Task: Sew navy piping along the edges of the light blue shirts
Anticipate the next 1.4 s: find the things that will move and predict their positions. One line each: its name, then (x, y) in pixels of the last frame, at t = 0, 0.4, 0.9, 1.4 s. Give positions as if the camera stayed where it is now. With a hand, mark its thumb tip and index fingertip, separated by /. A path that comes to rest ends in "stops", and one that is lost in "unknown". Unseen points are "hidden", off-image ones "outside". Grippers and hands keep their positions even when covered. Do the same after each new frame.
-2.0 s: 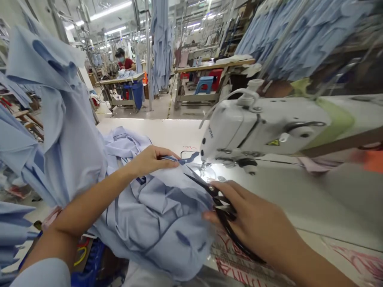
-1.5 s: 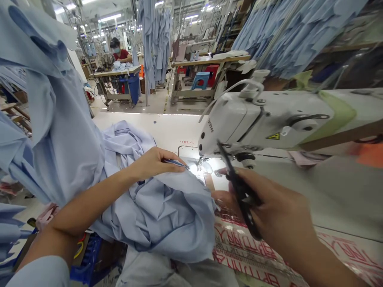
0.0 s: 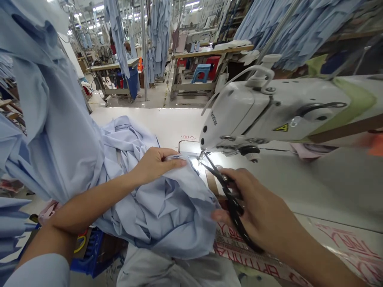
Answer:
large black scissors: (230, 199) (219, 191) (239, 195) (284, 206)
left hand: (189, 162)/(185, 164) (198, 171)/(193, 175) (196, 176)/(189, 177) (187, 172)/(187, 171)
right hand: (208, 202)/(215, 174) (207, 198)/(211, 176) (219, 197)/(225, 185) (266, 191)/(263, 180)

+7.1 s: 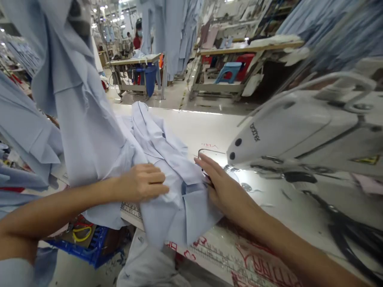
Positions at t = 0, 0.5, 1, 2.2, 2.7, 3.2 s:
light blue shirt: (159, 171) (160, 188) (163, 192) (156, 206) (152, 201) (157, 200)
blue piping strip: (209, 188) (209, 188) (209, 188) (209, 188) (209, 188) outside
left hand: (163, 196)/(162, 199) (186, 179)/(196, 169) (181, 179)/(187, 181) (166, 193)/(162, 198) (191, 175)/(192, 182) (209, 176)/(204, 179)
right hand: (208, 180)/(192, 162) (229, 231)/(190, 207) (250, 239)/(213, 212) (200, 195)/(203, 201) (236, 241)/(202, 217) (313, 267)/(260, 237)

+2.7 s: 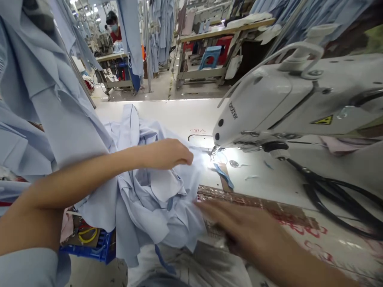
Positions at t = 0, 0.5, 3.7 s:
light blue shirt: (150, 191) (153, 189) (172, 188)
blue piping strip: (224, 175) (284, 240) hidden
left hand: (182, 160)/(184, 167) (198, 158)/(193, 161) (220, 166)/(213, 167)
right hand: (228, 212)/(196, 197) (290, 220)/(246, 204) unknown

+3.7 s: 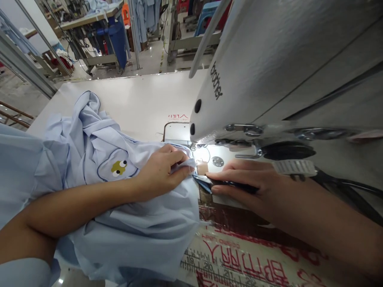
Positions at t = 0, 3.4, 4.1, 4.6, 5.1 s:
light blue shirt: (129, 203) (129, 172) (103, 168) (120, 166) (124, 167)
left hand: (191, 168)/(183, 171) (135, 167)/(140, 151) (120, 203)/(107, 221) (129, 227)/(135, 222) (137, 237)/(144, 228)

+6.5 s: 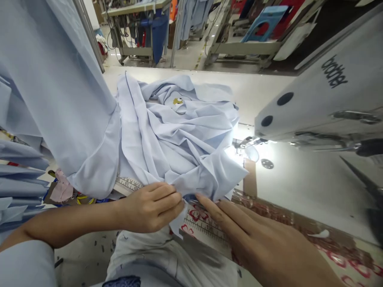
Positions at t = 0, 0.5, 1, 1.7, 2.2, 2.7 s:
light blue shirt: (177, 143) (176, 143) (175, 143) (164, 162) (166, 173) (171, 181)
left hand: (177, 213)/(184, 205) (177, 211)/(183, 205) (178, 211)/(185, 203) (222, 109)/(222, 101) (218, 119)/(217, 117) (243, 167)/(233, 160)
right hand: (239, 223)/(199, 198) (227, 217)/(193, 197) (235, 215)/(200, 194) (228, 206)/(195, 194) (238, 188)/(216, 187) (299, 229)/(248, 205)

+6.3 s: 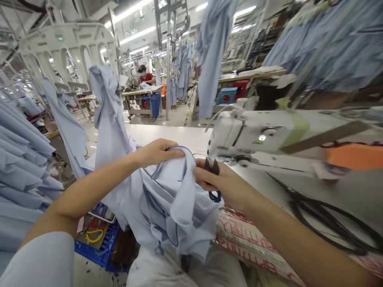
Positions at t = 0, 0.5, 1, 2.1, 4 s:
light blue shirt: (168, 195) (176, 203) (192, 215) (176, 186) (179, 183)
small black thread snips: (212, 174) (234, 167) (265, 157) hidden (250, 191)
left hand: (187, 154)/(179, 160) (189, 163)/(202, 161) (227, 187)/(248, 181) (208, 202)/(206, 209) (216, 190)/(213, 192)
right hand: (191, 164)/(188, 172) (204, 194)/(211, 164) (220, 155)/(250, 169) (236, 186)/(224, 181) (235, 189)/(223, 183)

